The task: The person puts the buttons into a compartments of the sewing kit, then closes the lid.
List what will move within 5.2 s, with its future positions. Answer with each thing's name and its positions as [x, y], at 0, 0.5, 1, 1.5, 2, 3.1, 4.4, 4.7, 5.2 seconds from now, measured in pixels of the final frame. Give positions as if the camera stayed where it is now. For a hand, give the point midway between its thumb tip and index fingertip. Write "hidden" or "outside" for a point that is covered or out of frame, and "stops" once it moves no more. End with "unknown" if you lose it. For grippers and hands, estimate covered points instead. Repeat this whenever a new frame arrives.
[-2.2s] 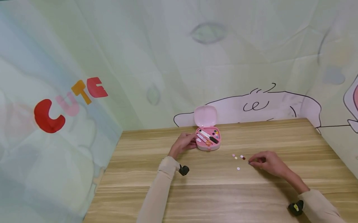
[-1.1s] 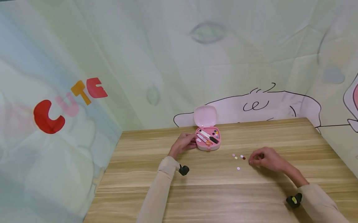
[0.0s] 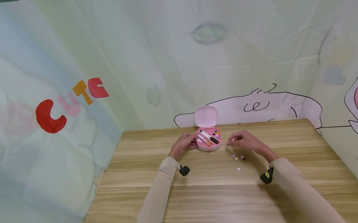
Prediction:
gray button: [228, 144] [219, 135] [215, 130] hidden hidden hidden hidden hidden hidden
right hand: [221, 143] [211, 136] [207, 131] [207, 128] [218, 132] [239, 156] [237, 159] [237, 158] [236, 156]

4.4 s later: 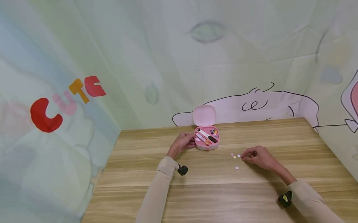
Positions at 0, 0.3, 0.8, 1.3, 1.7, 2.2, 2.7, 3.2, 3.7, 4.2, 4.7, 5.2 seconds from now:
dark red button: [242, 157] [242, 157] [240, 156] [231, 148] [222, 138] [215, 131] stops
right hand: [235, 158] [235, 157] [234, 155] [225, 146] [215, 137] [208, 130] [207, 128] [213, 128] [227, 139] [233, 153] [233, 155] [232, 156]

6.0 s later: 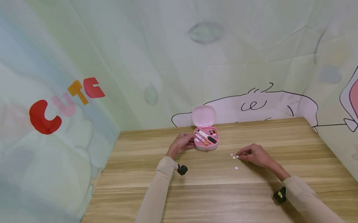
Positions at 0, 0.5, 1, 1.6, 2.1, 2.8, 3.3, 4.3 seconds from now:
white button: [237, 157] [237, 157] [238, 157] [234, 154] [225, 144] [214, 131] hidden hidden
right hand: [230, 156] [230, 157] [231, 157] [228, 152] [218, 143] [207, 131] [206, 128] [225, 145]

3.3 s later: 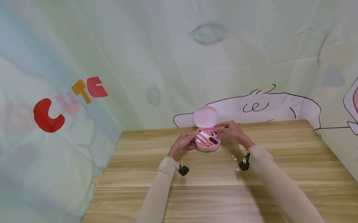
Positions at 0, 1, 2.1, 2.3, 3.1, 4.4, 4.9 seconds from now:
pale yellow button: [235, 159] [235, 159] [235, 158] [235, 159] [234, 158] [218, 134] [214, 129]
right hand: [208, 129] [227, 146] [227, 159] [227, 159] [226, 158] [209, 135] [205, 130]

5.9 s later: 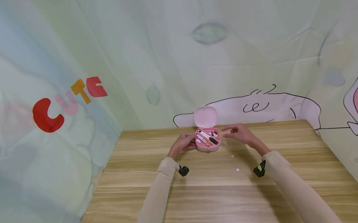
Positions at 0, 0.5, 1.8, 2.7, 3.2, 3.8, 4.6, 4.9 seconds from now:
pink button: [232, 156] [232, 156] [232, 156] [226, 145] [218, 135] [215, 130] hidden hidden
right hand: [215, 133] [224, 150] [225, 156] [219, 143] [210, 133] [207, 130] [217, 134] [221, 144]

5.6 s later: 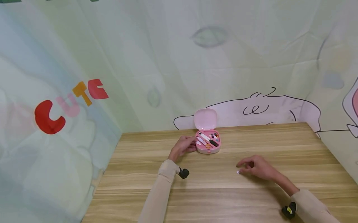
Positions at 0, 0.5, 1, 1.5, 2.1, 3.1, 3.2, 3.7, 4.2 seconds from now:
pale lilac button: [238, 172] [237, 172] [237, 171] [233, 164] [220, 141] hidden hidden hidden hidden
right hand: [230, 168] [229, 170] [230, 171] [226, 162] [213, 141] [210, 130] [211, 128] [210, 116] [208, 115]

